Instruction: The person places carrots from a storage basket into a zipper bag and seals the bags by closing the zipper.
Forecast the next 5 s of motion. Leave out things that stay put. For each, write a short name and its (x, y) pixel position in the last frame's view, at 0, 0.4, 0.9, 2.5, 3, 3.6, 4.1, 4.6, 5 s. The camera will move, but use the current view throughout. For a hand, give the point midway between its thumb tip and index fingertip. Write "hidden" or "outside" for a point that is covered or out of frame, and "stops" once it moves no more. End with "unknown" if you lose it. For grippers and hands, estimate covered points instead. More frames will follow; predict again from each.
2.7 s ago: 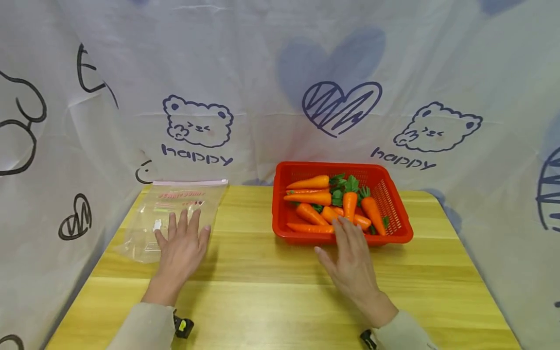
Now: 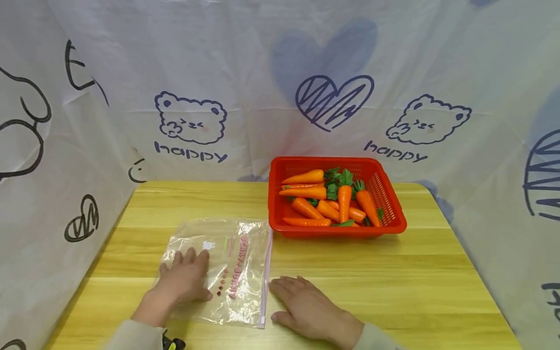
clear zipper bag: (215, 271) (211, 270) (210, 269) (219, 204) (230, 218) (238, 230) (239, 242) (241, 245) (237, 250)
left hand: (215, 266) (256, 264) (259, 263) (204, 175) (197, 187) (197, 212) (204, 217) (208, 223) (210, 221)
right hand: (271, 291) (282, 267) (278, 269) (259, 185) (268, 203) (275, 198) (266, 198) (266, 205) (273, 210)

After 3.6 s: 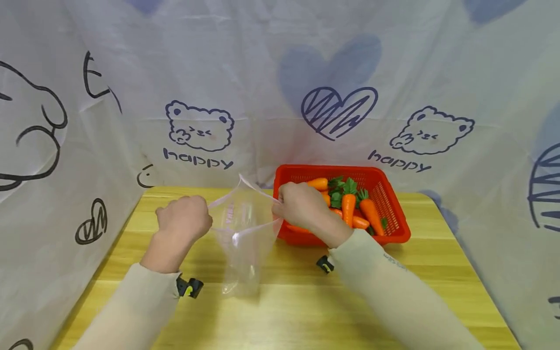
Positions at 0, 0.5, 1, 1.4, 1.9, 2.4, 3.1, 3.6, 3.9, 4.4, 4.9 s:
clear zipper bag: (243, 235) (243, 247) (246, 250) (242, 255) (240, 256) (239, 257) (239, 258) (239, 259) stops
orange toy carrot: (348, 208) (348, 208) (348, 208) (348, 208) (348, 208) (348, 208) (348, 208) (348, 208) (347, 208) (347, 203) (338, 213)
left hand: (204, 216) (210, 222) (214, 228) (215, 226) (212, 226) (212, 228) (214, 229) (214, 231) stops
right hand: (280, 204) (271, 204) (271, 211) (278, 216) (277, 218) (276, 219) (324, 195) (345, 205) (344, 211) (344, 209) (335, 212)

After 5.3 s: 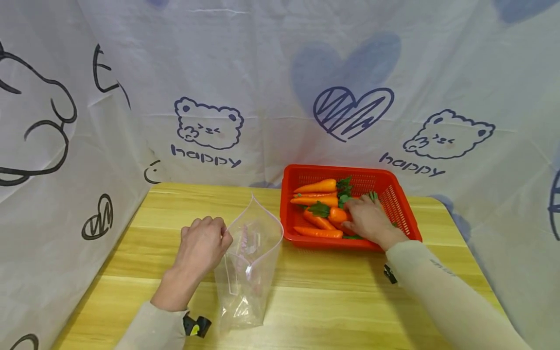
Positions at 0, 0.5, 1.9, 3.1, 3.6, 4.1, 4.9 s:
clear zipper bag: (247, 266) (246, 266) (250, 262) (262, 268) (254, 261) (245, 257) (251, 263)
orange toy carrot: (345, 218) (347, 210) (310, 210) (276, 244) (256, 259) (250, 256) (258, 259)
left hand: (224, 234) (225, 233) (233, 229) (256, 230) (245, 226) (226, 228) (226, 233)
right hand: (338, 214) (342, 208) (309, 213) (270, 225) (272, 231) (285, 227) (317, 202)

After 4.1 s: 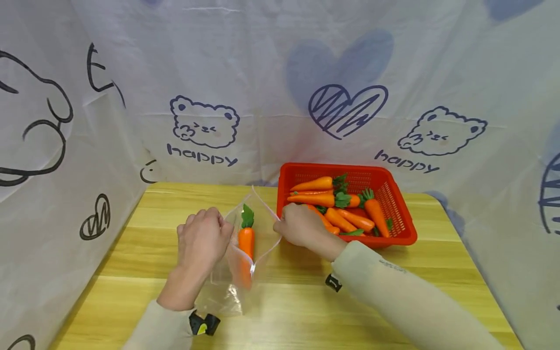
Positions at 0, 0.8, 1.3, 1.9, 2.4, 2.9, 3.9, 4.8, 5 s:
orange toy carrot: (333, 230) (333, 230) (333, 230) (321, 229) (349, 220) (345, 211) (334, 217) (342, 203) (348, 200)
right hand: (282, 225) (313, 199) (324, 219) (328, 227) (351, 201) (351, 210) (337, 209) (342, 204) (345, 200)

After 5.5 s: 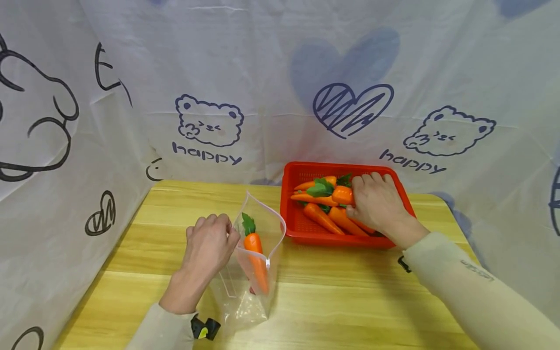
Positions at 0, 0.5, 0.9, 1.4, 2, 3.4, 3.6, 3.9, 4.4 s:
clear zipper bag: (249, 262) (249, 262) (249, 262) (249, 268) (251, 267) (239, 264) stops
orange toy carrot: (256, 259) (255, 259) (255, 260) (257, 263) (257, 269) (232, 268) (229, 269) stops
orange toy carrot: (350, 197) (337, 199) (309, 208) (282, 233) (263, 244) (244, 264) stops
right hand: (348, 198) (336, 201) (310, 213) (277, 229) (259, 230) (284, 229) (290, 221) (318, 204) (338, 211)

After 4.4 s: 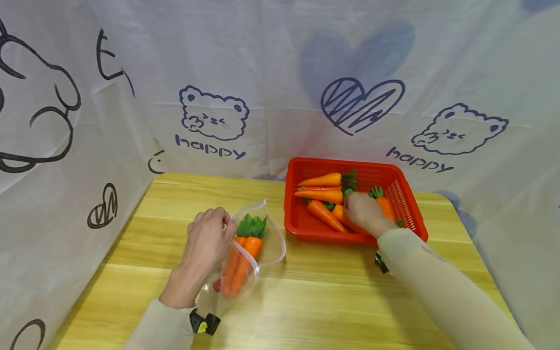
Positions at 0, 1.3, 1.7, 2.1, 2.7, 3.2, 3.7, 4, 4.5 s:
orange toy carrot: (247, 262) (246, 264) (246, 264) (246, 264) (246, 264) (246, 264) (245, 267) (243, 270) (241, 274)
orange toy carrot: (347, 218) (347, 212) (349, 210) (350, 207) (345, 201) (330, 207) (296, 247) (266, 245) (250, 251)
right hand: (342, 208) (341, 207) (340, 204) (342, 203) (338, 200) (324, 206) (285, 236) (260, 236) (252, 236)

